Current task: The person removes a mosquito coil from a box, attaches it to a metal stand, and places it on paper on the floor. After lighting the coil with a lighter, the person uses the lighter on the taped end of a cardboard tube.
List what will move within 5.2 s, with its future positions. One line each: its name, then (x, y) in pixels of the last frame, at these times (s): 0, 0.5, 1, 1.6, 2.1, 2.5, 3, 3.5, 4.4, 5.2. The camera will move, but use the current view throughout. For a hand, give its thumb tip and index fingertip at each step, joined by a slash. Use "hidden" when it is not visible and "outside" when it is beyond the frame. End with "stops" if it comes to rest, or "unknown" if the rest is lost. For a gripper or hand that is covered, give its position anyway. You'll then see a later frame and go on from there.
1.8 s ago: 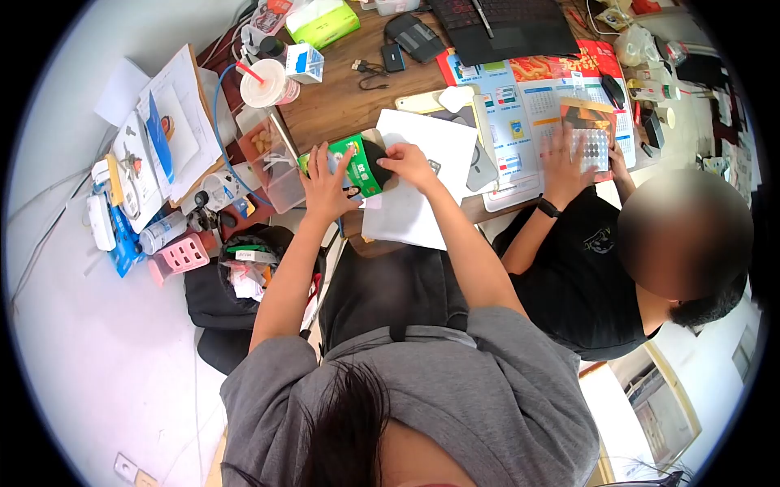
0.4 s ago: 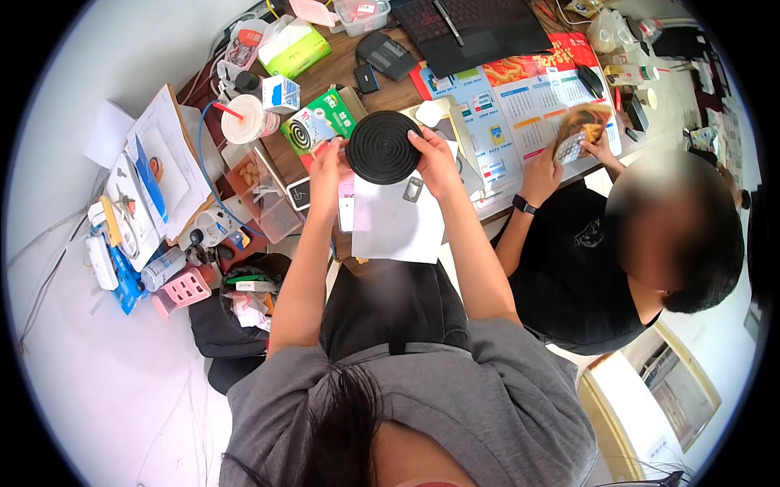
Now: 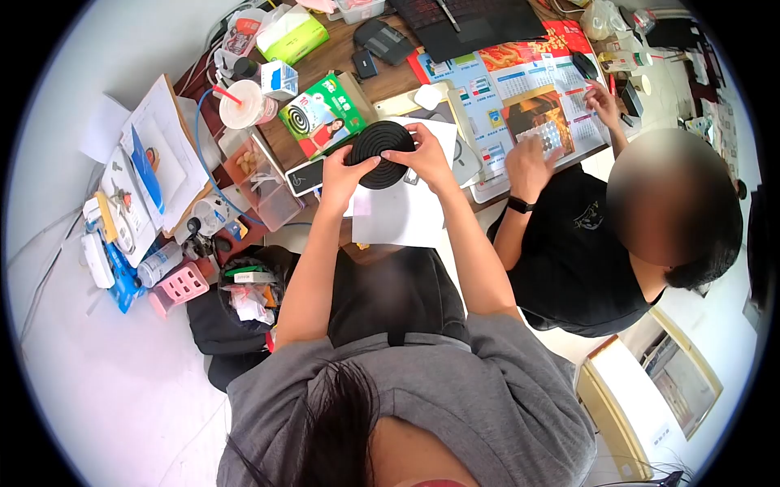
black spiral mosquito coil: (381, 155) (367, 172) (372, 191) (370, 189) (371, 192) (371, 197) (371, 200) (368, 200) (369, 200) (363, 192)
black spiral mosquito coil: (381, 155) (367, 172) (372, 191) (370, 189) (371, 192) (371, 197) (371, 200) (368, 200) (369, 200) (363, 192)
left hand: (376, 160)/(371, 148) (364, 176)/(362, 165) (367, 194)/(365, 184) (365, 191)/(365, 180) (365, 195)/(366, 184) (366, 198)/(367, 185) (357, 197)/(364, 187) (353, 195)/(365, 184) (355, 195)/(363, 187) (328, 199)/(344, 191)
right hand: (386, 156)/(398, 136) (373, 174)/(378, 154) (377, 191)/(379, 181) (375, 190)/(378, 179) (376, 195)/(379, 182) (375, 198)/(379, 188) (375, 199)/(376, 184) (374, 203)/(374, 186) (375, 204)/(377, 187) (381, 191)/(379, 180)

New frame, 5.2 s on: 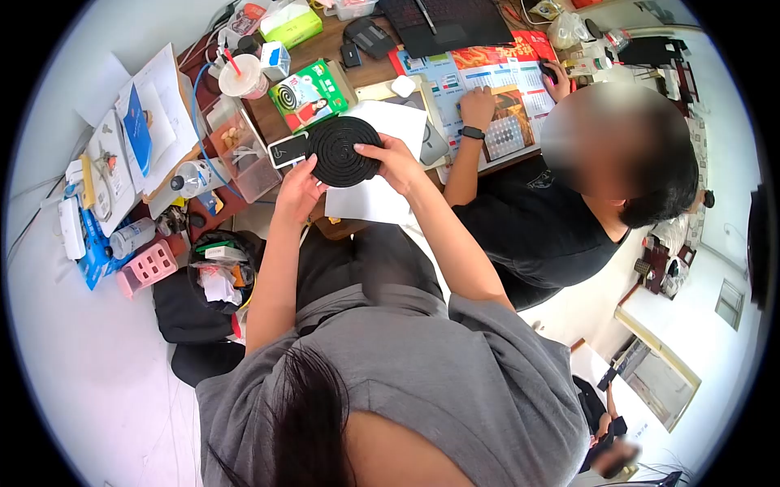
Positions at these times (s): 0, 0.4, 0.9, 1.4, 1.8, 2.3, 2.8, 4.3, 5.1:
black spiral mosquito coil: (344, 151) (341, 156) (343, 160) (340, 168) (338, 170) (342, 169) (345, 166) (339, 159) (339, 159)
black spiral mosquito coil: (344, 151) (341, 156) (343, 160) (340, 168) (338, 170) (342, 169) (345, 166) (334, 159) (333, 159)
left hand: (312, 155)/(326, 151) (303, 156)/(326, 151) (328, 158)/(333, 155) (329, 163)/(332, 160) (321, 160)/(331, 156) (313, 150)/(339, 150) (317, 148)/(344, 145) (327, 160)/(330, 155) (327, 158)/(333, 152)
right hand: (361, 148)/(359, 142) (369, 140)/(354, 146) (351, 160)/(358, 145) (346, 169)/(347, 149) (342, 172)/(343, 150) (349, 170)/(353, 141) (358, 166)/(361, 149) (343, 168)/(345, 160) (347, 168)/(348, 161)

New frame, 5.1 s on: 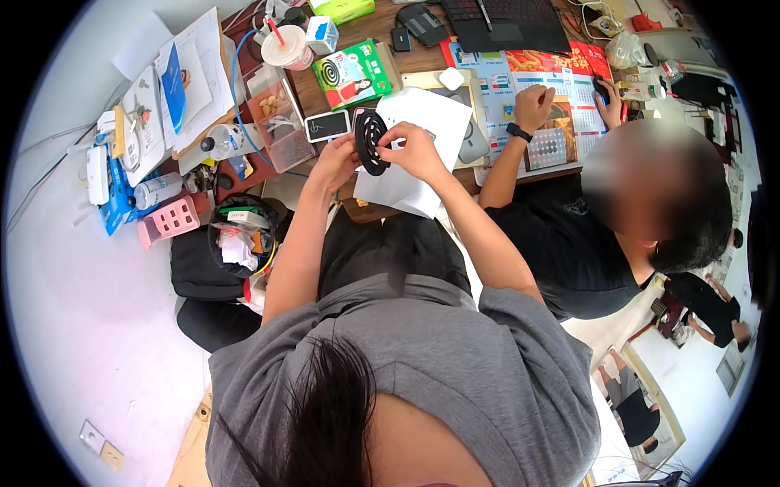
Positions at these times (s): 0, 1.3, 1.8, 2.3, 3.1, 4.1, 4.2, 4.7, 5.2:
black spiral mosquito coil: (374, 142) (360, 148) (359, 150) (356, 152) (359, 170) (406, 141) (430, 136) (451, 114) (456, 113)
black spiral mosquito coil: (368, 142) (350, 149) (350, 151) (349, 153) (353, 171) (332, 171) (327, 169) (328, 158) (383, 88)
left hand: (362, 140)/(369, 135) (335, 151)/(341, 154) (339, 155)/(344, 154) (344, 153)/(344, 133) (348, 174)/(351, 140) (325, 161)/(333, 142) (310, 153)/(329, 147) (310, 149)/(336, 143) (358, 76)/(375, 81)
right hand: (381, 153)/(383, 146) (368, 159)/(371, 151) (371, 160)/(374, 153) (364, 164)/(365, 153) (367, 185)/(367, 174) (412, 157)/(414, 149) (435, 146)/(438, 140) (454, 119)/(456, 116) (410, 71)/(402, 72)

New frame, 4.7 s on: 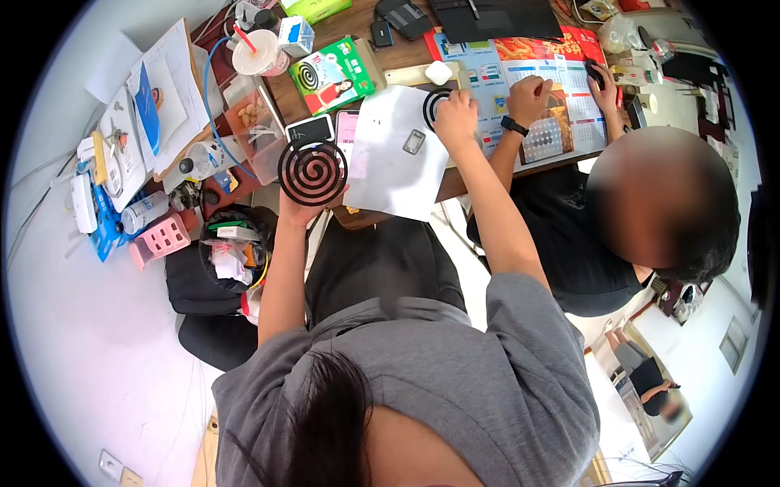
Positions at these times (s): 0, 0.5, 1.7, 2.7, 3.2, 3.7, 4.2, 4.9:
black spiral mosquito coil: (440, 111) (445, 110) (445, 110) (442, 110) (443, 115) (442, 112) (442, 113) (366, 185)
black spiral mosquito coil: (312, 170) (364, 90) (366, 42) hidden hidden hidden hidden hidden
small metal coil stand: (414, 142) (414, 142) (414, 142) (414, 142) (414, 142) (402, 146) (375, 152) (332, 244)
left hand: (292, 163)/(319, 154) (337, 79)/(355, 83) (323, 41)/(319, 36) (342, 30)/(341, 30) (405, 136)/(414, 125) (398, 141)/(399, 135) (373, 143)/(376, 140) (327, 224)/(327, 198)
right hand: (444, 116)/(445, 112) (393, 69)/(384, 70) (394, 41)/(392, 36) (438, 96)/(443, 83) (449, 126)/(459, 114) (436, 126)/(450, 111) (441, 116)/(445, 113) (364, 233)/(352, 221)

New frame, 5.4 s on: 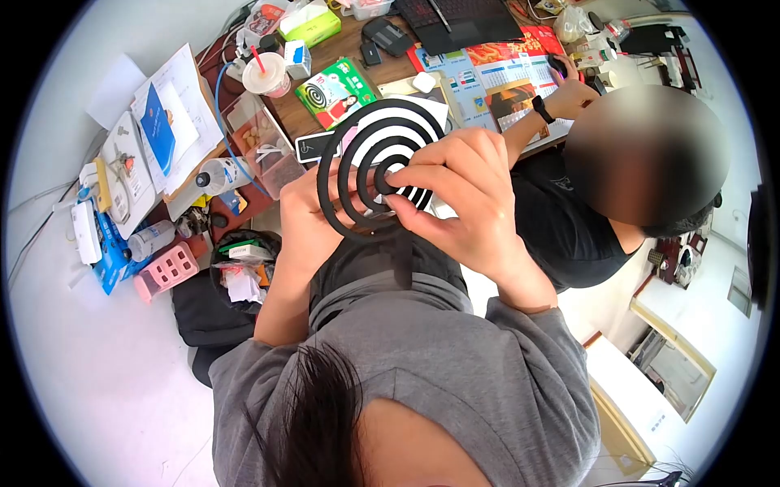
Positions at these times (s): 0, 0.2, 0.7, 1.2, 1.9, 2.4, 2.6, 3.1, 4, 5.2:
black spiral mosquito coil: (383, 172) (380, 176) (379, 190) (418, 191) (374, 207) (366, 213) (367, 214) (398, 204) (462, 196) (440, 151)
small metal coil stand: (379, 219) (378, 221) (377, 230) (395, 224) (397, 256) (394, 257) (392, 257) (391, 243) (403, 235) (427, 163)
left hand: (373, 196)/(367, 179) (371, 198)/(365, 182) (367, 209)/(361, 187) (380, 235)/(388, 214) (390, 235)/(389, 238) (387, 235)/(380, 239) (384, 236)/(378, 233) (393, 218)/(391, 212) (403, 212)/(409, 199) (402, 170)/(406, 157)
right hand: (407, 198)/(404, 179) (403, 200)/(403, 179) (403, 213)/(402, 190) (420, 221)/(418, 204) (413, 213)/(403, 205) (417, 212)/(402, 208) (409, 219)/(400, 207) (419, 216)/(420, 198) (431, 227)/(441, 215) (456, 161)/(448, 158)

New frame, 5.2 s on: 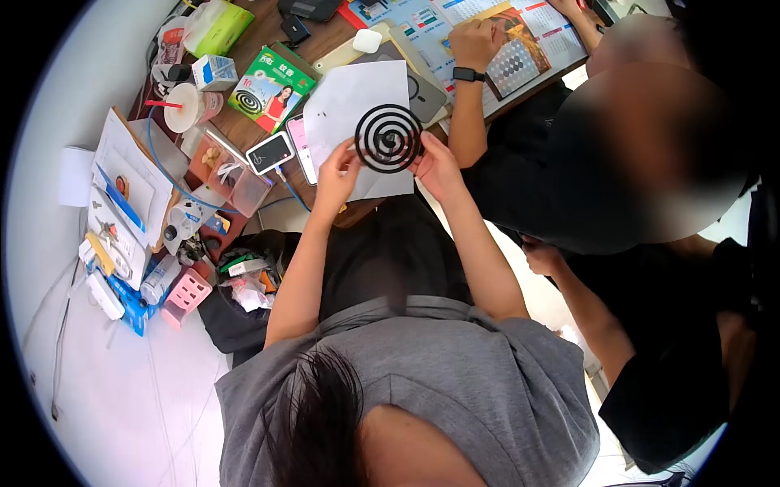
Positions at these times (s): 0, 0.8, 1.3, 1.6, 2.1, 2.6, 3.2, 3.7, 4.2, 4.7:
black spiral mosquito coil: (389, 138) (387, 118) (319, 271) (348, 340) (434, 366) (555, 360) (638, 289) (692, 182) (681, 60) outside
small metal coil stand: (388, 145) (387, 121) (322, 277) (346, 343) (430, 368) (552, 361) (637, 291) (691, 183) (681, 62) outside
white sheet of paper: (360, 129) (360, 140) (328, 235) (352, 306) (420, 341) (539, 339) (621, 274) (673, 174) (670, 62) outside
left hand: (360, 161)/(361, 144) (324, 150)/(333, 130) (262, 259)/(274, 238) (311, 331)/(329, 317) (395, 361)/(416, 349) (541, 348)/(549, 341) (630, 277)/(632, 270) (680, 173)/(678, 166) (673, 57)/(669, 52) outside
right hand: (424, 134)/(413, 131) (420, 113)/(405, 108) (367, 245)/(344, 246) (386, 338)/(373, 335) (457, 373)/(451, 365) (554, 371)/(555, 361) (635, 302)/(635, 294) (693, 196)/(691, 188) (699, 76)/(696, 72) outside

